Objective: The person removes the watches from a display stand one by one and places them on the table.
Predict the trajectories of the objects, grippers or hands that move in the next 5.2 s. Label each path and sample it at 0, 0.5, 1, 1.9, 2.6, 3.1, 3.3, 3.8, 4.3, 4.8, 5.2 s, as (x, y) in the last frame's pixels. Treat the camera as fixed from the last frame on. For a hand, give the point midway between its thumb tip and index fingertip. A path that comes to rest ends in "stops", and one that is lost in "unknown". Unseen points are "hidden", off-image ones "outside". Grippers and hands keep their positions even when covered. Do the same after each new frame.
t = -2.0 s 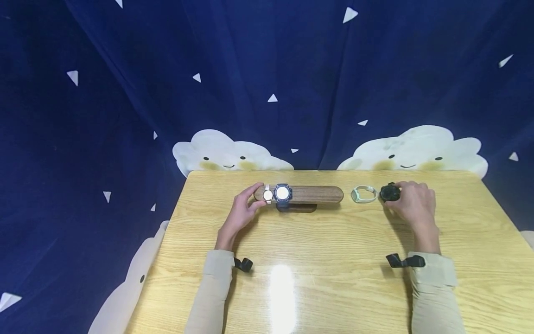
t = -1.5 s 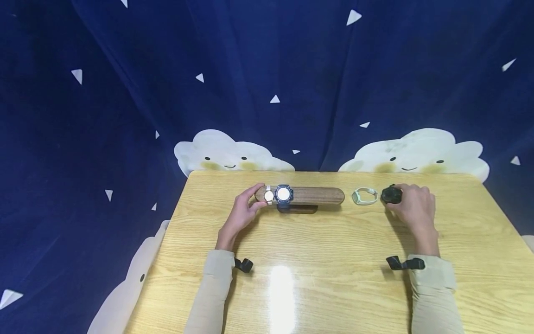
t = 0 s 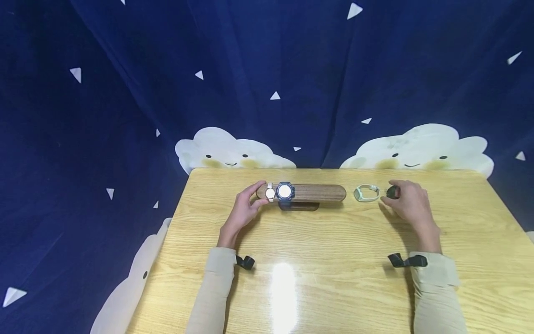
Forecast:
right hand: (387, 190) (361, 190) (345, 194) (334, 194) stops

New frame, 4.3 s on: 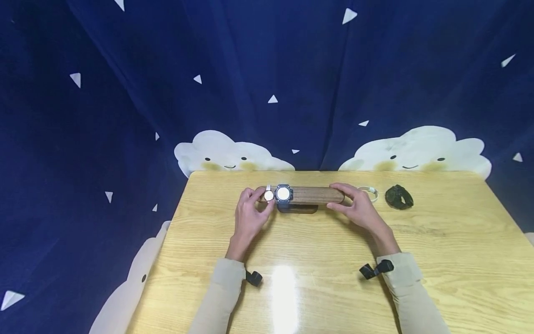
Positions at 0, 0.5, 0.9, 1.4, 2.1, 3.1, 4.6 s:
small white-faced metal watch: (269, 195) (269, 195) (269, 196) (268, 196) (266, 195) (262, 195) (253, 194)
left hand: (273, 195) (272, 196) (273, 196) (271, 196) (269, 195) (266, 195) (256, 194)

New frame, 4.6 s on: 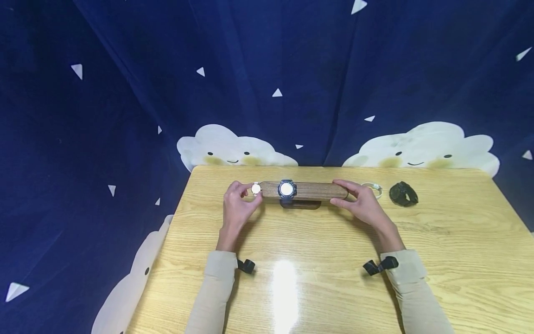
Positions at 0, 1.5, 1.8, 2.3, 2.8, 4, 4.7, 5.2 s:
small white-faced metal watch: (256, 189) (242, 188) (242, 190) (241, 191) (244, 195) (234, 193) (232, 195) (229, 197)
left hand: (259, 190) (245, 189) (245, 190) (245, 192) (248, 194) (237, 201) (235, 192) (251, 183)

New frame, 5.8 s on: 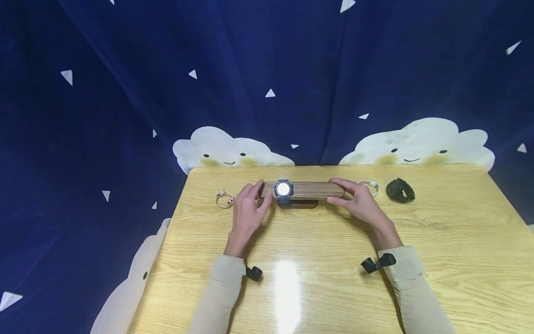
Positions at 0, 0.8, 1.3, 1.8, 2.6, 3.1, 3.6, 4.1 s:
dark blue sports watch: (283, 189) (284, 190) (284, 190) (283, 190) (279, 190) (277, 190) (274, 190) (271, 191)
left hand: (269, 186) (282, 191) (286, 193) (285, 192) (282, 190) (279, 191) (277, 191) (273, 192)

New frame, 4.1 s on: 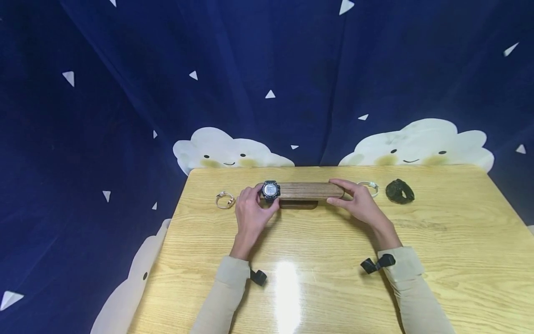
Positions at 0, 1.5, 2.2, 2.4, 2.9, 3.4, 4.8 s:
dark blue sports watch: (270, 191) (257, 189) (251, 189) (248, 188) (234, 186) (222, 186) (202, 195)
left hand: (273, 192) (259, 191) (253, 191) (250, 190) (237, 188) (225, 188) (205, 196)

